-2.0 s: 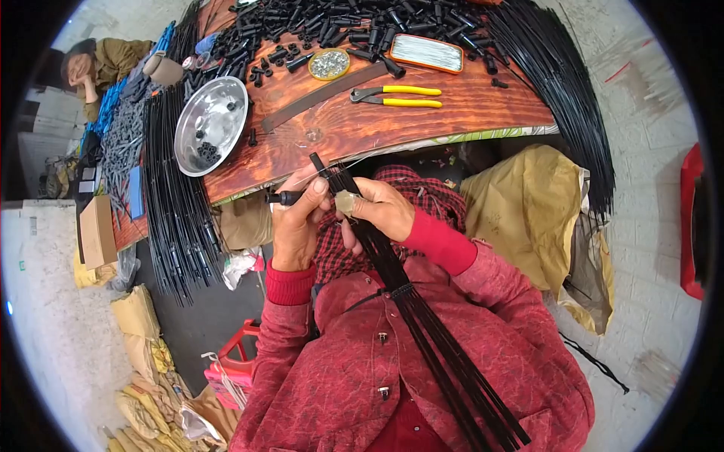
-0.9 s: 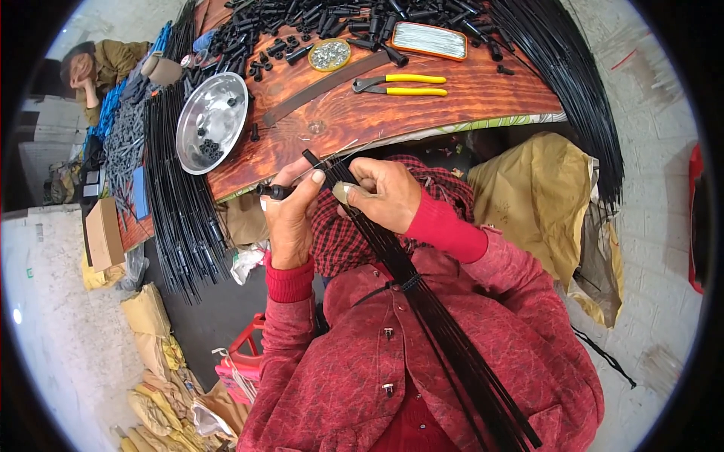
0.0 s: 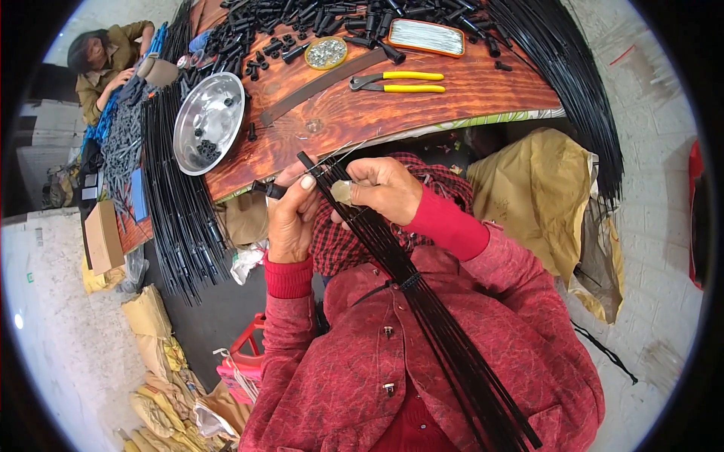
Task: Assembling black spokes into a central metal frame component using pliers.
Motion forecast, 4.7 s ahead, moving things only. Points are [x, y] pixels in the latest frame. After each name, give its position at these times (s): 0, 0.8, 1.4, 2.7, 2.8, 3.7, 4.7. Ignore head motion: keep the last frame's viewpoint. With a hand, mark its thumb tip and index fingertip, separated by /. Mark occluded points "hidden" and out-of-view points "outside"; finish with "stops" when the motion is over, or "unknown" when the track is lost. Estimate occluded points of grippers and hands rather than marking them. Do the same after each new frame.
right hand: [338, 192]/[338, 199] [339, 196]/[333, 200] [342, 199]/[337, 202] [346, 188]/[336, 194] [348, 189]/[339, 193] [335, 191]/[324, 190] [338, 186]/[321, 184]

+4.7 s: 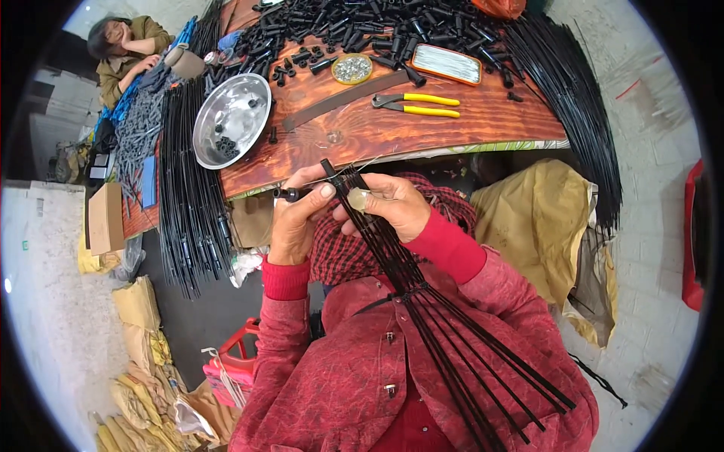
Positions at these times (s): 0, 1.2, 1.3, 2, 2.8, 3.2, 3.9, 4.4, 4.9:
black plastic hub sleeve: [290, 194] [282, 204] [280, 204] [293, 202] [286, 160] [288, 158] [289, 161] [287, 165] [289, 169]
left hand: [327, 189]/[327, 169] [323, 189]/[320, 184] [322, 190]/[319, 185] [325, 181]/[323, 184] [276, 156]/[297, 142] [284, 157]/[302, 145] [286, 167]/[294, 144] [290, 173]/[290, 143] [292, 177]/[290, 143]
right hand: [356, 194]/[339, 191] [357, 199]/[341, 193] [356, 199]/[341, 194] [358, 199]/[344, 190] [346, 202]/[333, 199] [343, 202]/[331, 200] [341, 205]/[328, 204] stops

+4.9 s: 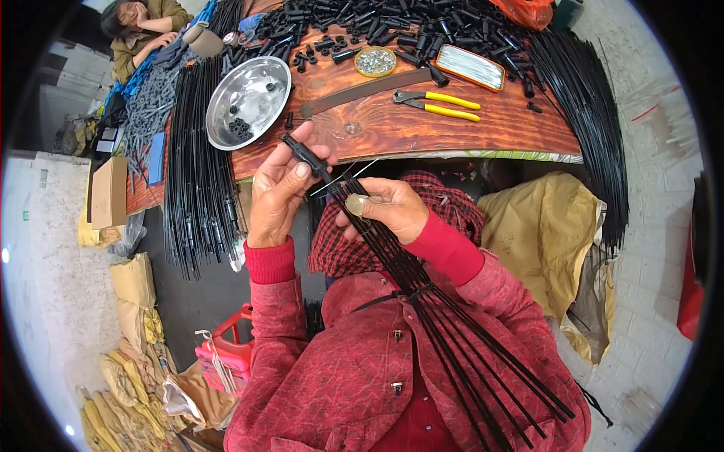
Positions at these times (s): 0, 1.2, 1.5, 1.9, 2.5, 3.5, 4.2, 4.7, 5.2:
bundle of black umbrella spokes: [417, 289] [416, 287] [417, 288] [418, 286] [419, 284] [420, 286] [349, 165] [317, 166] [310, 166]
black plastic hub sleeve: [305, 156] [310, 164] [313, 163] [313, 164] [310, 167] [311, 163] [305, 72] [280, 89] [277, 96]
left hand: [309, 165]/[309, 129] [316, 176]/[315, 139] [318, 176]/[318, 141] [319, 177]/[319, 144] [325, 198]/[313, 144] [327, 191]/[315, 140] [349, 205]/[295, 121] [290, 124]/[291, 116] [290, 122]/[286, 111]
right hand: [352, 200]/[340, 198] [352, 200]/[338, 201] [352, 200]/[339, 202] [354, 199]/[340, 200] [352, 201]/[337, 198] [351, 195]/[335, 192] [330, 123]/[325, 107] [312, 134]/[309, 110] [303, 144]/[300, 119]

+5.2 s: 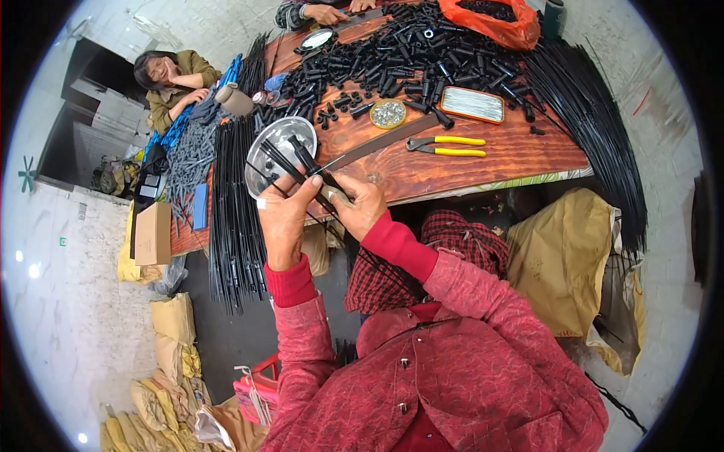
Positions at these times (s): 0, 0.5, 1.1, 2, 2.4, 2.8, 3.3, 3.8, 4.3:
bundle of black umbrella spokes: [337, 215] [341, 219] [353, 222] [353, 228] [355, 228] [358, 233] [361, 239] [348, 246] [332, 246]
black plastic hub sleeve: [304, 156] [303, 154] [302, 157] [300, 159] [302, 157] [307, 162] [308, 165] [296, 179] [288, 184]
left hand: [317, 179]/[313, 169] [318, 180]/[313, 167] [317, 181]/[309, 169] [313, 182]/[306, 169] [316, 181]/[308, 168] [321, 185]/[310, 170] [315, 210]/[307, 181] [312, 205]/[302, 189] [310, 208]/[295, 191]
right hand: [331, 196]/[326, 174] [336, 196]/[331, 176] [341, 192]/[341, 188] [345, 191]/[346, 183] [339, 195]/[342, 186] [338, 195]/[340, 187] [340, 199]/[343, 194] [340, 213]/[341, 202] [335, 220]/[337, 210]

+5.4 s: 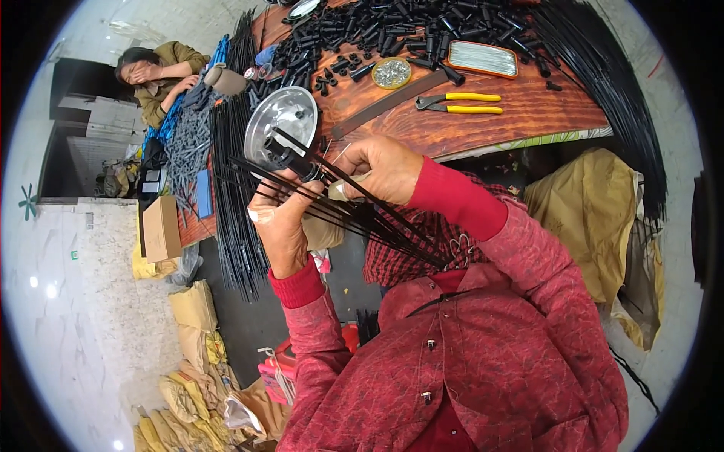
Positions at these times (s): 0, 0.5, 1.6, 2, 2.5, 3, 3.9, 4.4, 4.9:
left hand: [316, 186]/[295, 174] [318, 187]/[299, 174] [315, 185]/[303, 163] [313, 191]/[302, 167] [310, 194]/[304, 168] [311, 196]/[299, 165] [309, 186]/[298, 168] [311, 184]/[305, 159] [314, 180]/[301, 151]

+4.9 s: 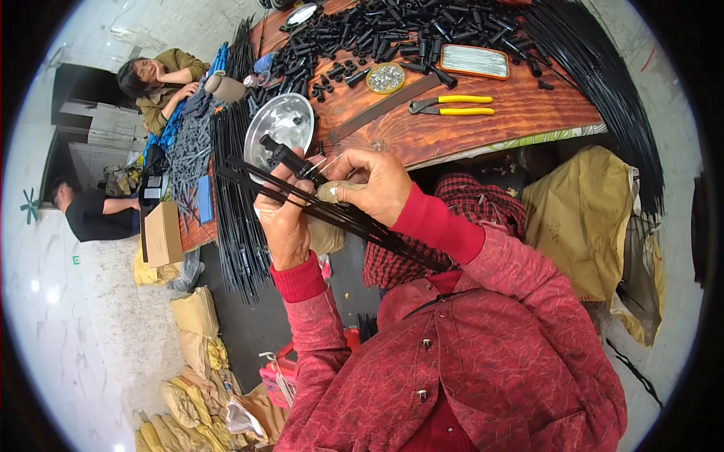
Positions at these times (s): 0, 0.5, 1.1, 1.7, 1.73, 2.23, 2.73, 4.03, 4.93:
bundle of black umbrella spokes: [346, 218] [347, 212] [351, 211] [353, 213] [354, 213] [350, 219] [353, 216] [329, 219] [352, 221]
black plastic hub sleeve: [290, 158] [294, 152] [299, 150] [298, 150] [301, 148] [293, 161] [298, 163] [283, 171] [292, 172]
left hand: [311, 182]/[299, 155] [314, 180]/[303, 154] [317, 177]/[307, 153] [316, 178]/[307, 154] [317, 179]/[308, 154] [323, 186]/[308, 156] [325, 187]/[316, 152] [305, 189]/[291, 164] [320, 191]/[303, 162]
right hand: [333, 192]/[337, 183] [341, 183]/[343, 178] [342, 176]/[349, 175] [350, 177]/[353, 170] [351, 177]/[353, 169] [339, 189]/[344, 179] [342, 189]/[348, 174] [335, 209]/[329, 185] [331, 194]/[326, 193]

